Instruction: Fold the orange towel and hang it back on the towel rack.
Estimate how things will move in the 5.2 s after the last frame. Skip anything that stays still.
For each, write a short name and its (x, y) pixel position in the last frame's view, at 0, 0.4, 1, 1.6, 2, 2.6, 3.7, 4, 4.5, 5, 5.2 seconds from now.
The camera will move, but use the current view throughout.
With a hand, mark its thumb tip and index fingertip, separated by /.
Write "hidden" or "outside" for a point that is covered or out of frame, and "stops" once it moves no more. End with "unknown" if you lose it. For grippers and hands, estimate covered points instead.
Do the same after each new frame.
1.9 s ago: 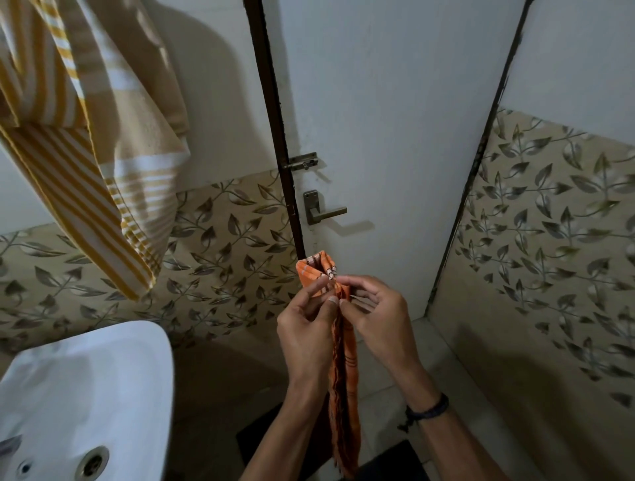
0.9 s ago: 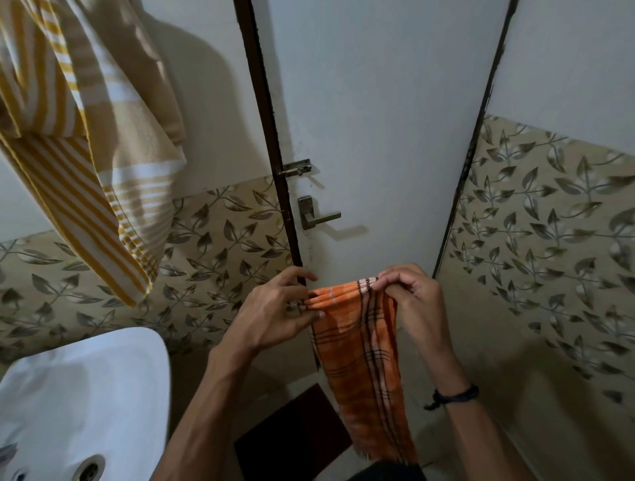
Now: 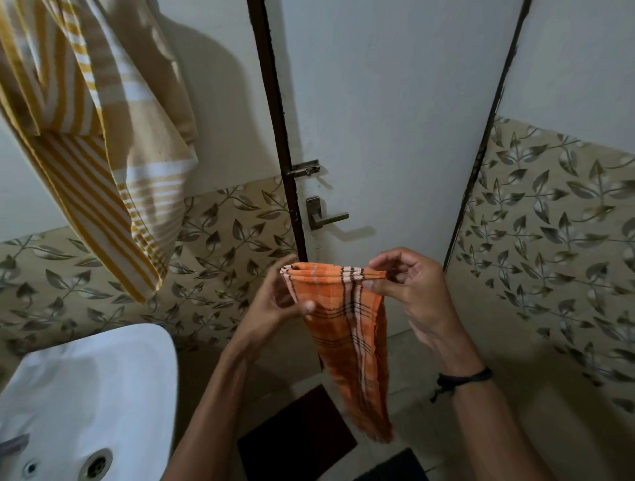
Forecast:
orange plaid towel: (349, 339) (392, 346) (391, 327) (369, 342) (353, 358) (355, 353) (353, 355) (340, 354) (343, 349) (341, 345) (335, 337)
left hand: (316, 306)/(303, 264) (346, 285)/(330, 276) (378, 296)/(392, 288) (342, 318)/(348, 312) (342, 310)/(340, 296) (338, 325)/(292, 269) (323, 332)/(295, 274) (300, 308)/(294, 290) (310, 308)/(304, 289) (310, 301)/(298, 284) (309, 291)/(300, 278)
right hand: (364, 288)/(372, 267) (386, 270)/(395, 260) (407, 249)/(418, 237) (391, 291)/(379, 289) (378, 324)/(379, 308) (386, 308)/(388, 304) (374, 304)/(381, 284) (375, 302)/(382, 290) (372, 302)/(385, 281) (368, 304)/(373, 285) (369, 297)/(370, 281)

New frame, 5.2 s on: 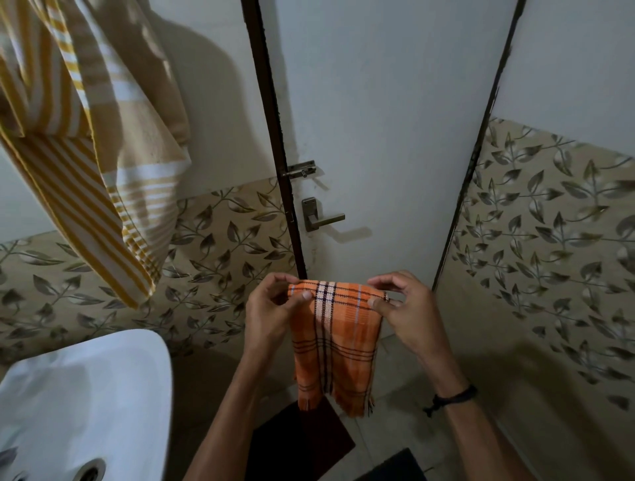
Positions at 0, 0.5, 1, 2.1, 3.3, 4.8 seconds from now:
orange plaid towel: (334, 342) (326, 336) (353, 340) (348, 290) (273, 286) outside
left hand: (307, 296)/(298, 282) (296, 277)/(305, 255) (385, 354)/(339, 303) (317, 272)/(332, 259) (199, 253)/(174, 241) outside
right hand: (369, 301)/(369, 285) (353, 298)/(351, 285) (344, 276)/(350, 274) (370, 260)/(361, 253) (274, 244)/(274, 206) outside

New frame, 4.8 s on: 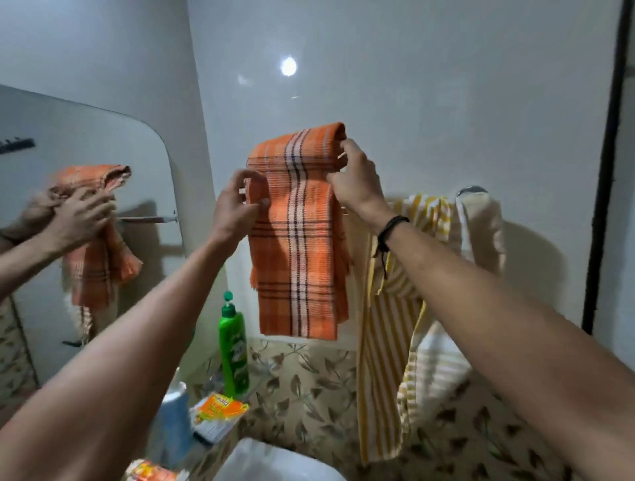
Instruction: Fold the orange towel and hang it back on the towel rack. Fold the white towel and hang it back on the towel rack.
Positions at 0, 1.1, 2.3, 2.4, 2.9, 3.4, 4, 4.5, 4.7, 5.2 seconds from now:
orange plaid towel: (299, 233) (306, 261) (301, 262) (297, 258) (297, 258) (297, 258) (297, 258) (297, 258) (297, 258) hidden
white and yellow striped towel: (422, 317) (422, 317) (420, 303) (419, 305) (410, 312) (417, 358) (571, 455) outside outside outside
left hand: (267, 204)/(265, 181) (303, 181)/(297, 202) (304, 190)/(301, 196) (319, 191)/(316, 194) (376, 200)/(356, 209) (398, 263)/(416, 257) (543, 318)/(559, 313) outside/(613, 357) outside outside
right hand: (333, 178)/(332, 151) (303, 201)/(316, 205) (349, 217)/(365, 195) (365, 222)/(378, 196) (388, 225)/(380, 225) (417, 310)/(410, 298) outside outside outside outside

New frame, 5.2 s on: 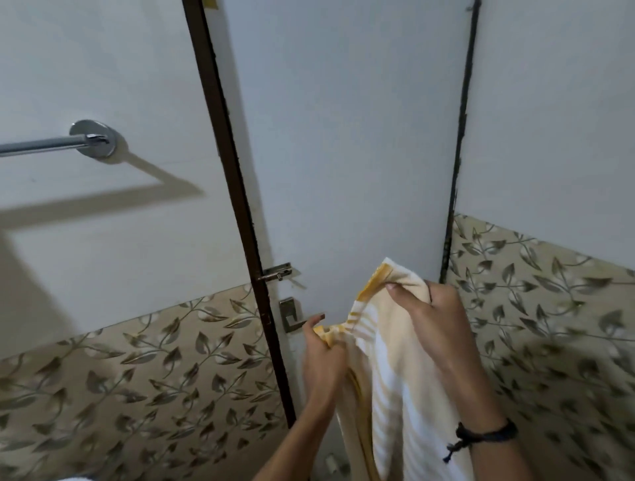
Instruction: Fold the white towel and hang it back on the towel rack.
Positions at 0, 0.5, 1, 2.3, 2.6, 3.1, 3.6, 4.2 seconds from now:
white and yellow striped towel: (395, 382) (367, 372) (363, 375) (337, 416) (335, 418) (331, 414) (337, 421) (347, 431)
left hand: (339, 345)/(326, 318) (284, 312)/(286, 323) (288, 298)/(280, 306) (340, 364)/(337, 357) (335, 363)/(338, 356) (325, 364)/(333, 339) (316, 384)/(327, 356) (305, 355)/(312, 363)
right hand: (389, 283)/(405, 311) (465, 295)/(466, 319) (488, 302)/(478, 296) (342, 361)/(341, 360) (346, 367)/(337, 353) (352, 375)/(337, 356) (364, 377)/(347, 368) (402, 381)/(384, 370)

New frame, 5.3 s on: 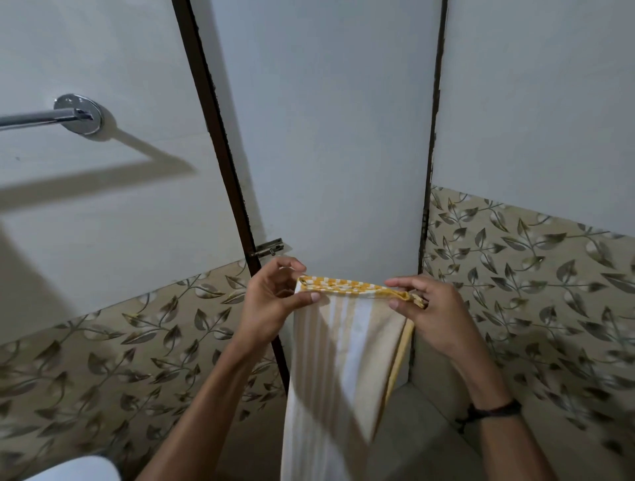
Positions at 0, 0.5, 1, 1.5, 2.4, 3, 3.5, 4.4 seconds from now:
white and yellow striped towel: (339, 377) (355, 358) (365, 388) (329, 392) (341, 440) (350, 409) (348, 417) (335, 415)
left hand: (322, 300)/(306, 273) (318, 302)/(318, 291) (329, 342)/(329, 351) (307, 322)/(311, 318) (319, 364)/(305, 334) (296, 378)/(294, 351) (290, 374)/(287, 338) (291, 362)/(289, 344)
right hand: (387, 302)/(383, 281) (363, 319)/(368, 294) (386, 301)/(381, 327) (364, 355)/(360, 351) (382, 366)/(394, 351) (368, 368)/(376, 346) (374, 356)/(378, 341) (367, 365)/(367, 334)

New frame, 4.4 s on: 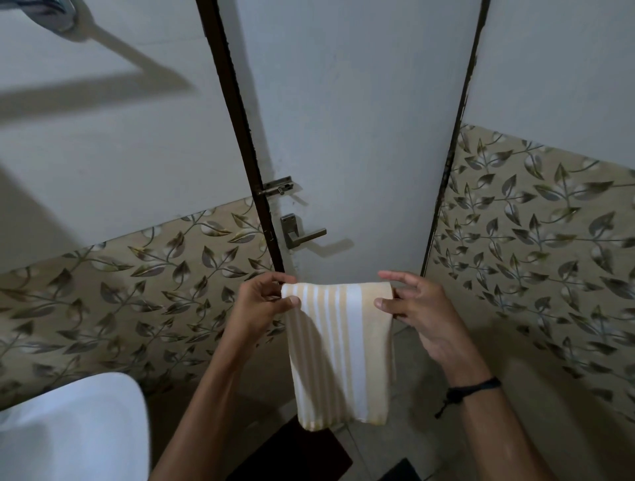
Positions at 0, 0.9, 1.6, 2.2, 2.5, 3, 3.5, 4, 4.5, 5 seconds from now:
white and yellow striped towel: (340, 352) (332, 304) (242, 227) (37, 47) outside outside outside outside outside outside
left hand: (298, 301)/(296, 283) (279, 257)/(268, 235) (155, 175)/(82, 85) outside outside outside outside outside outside outside
right hand: (376, 308)/(378, 278) (366, 246)/(362, 232) (256, 102)/(252, 84) outside outside outside outside outside outside outside

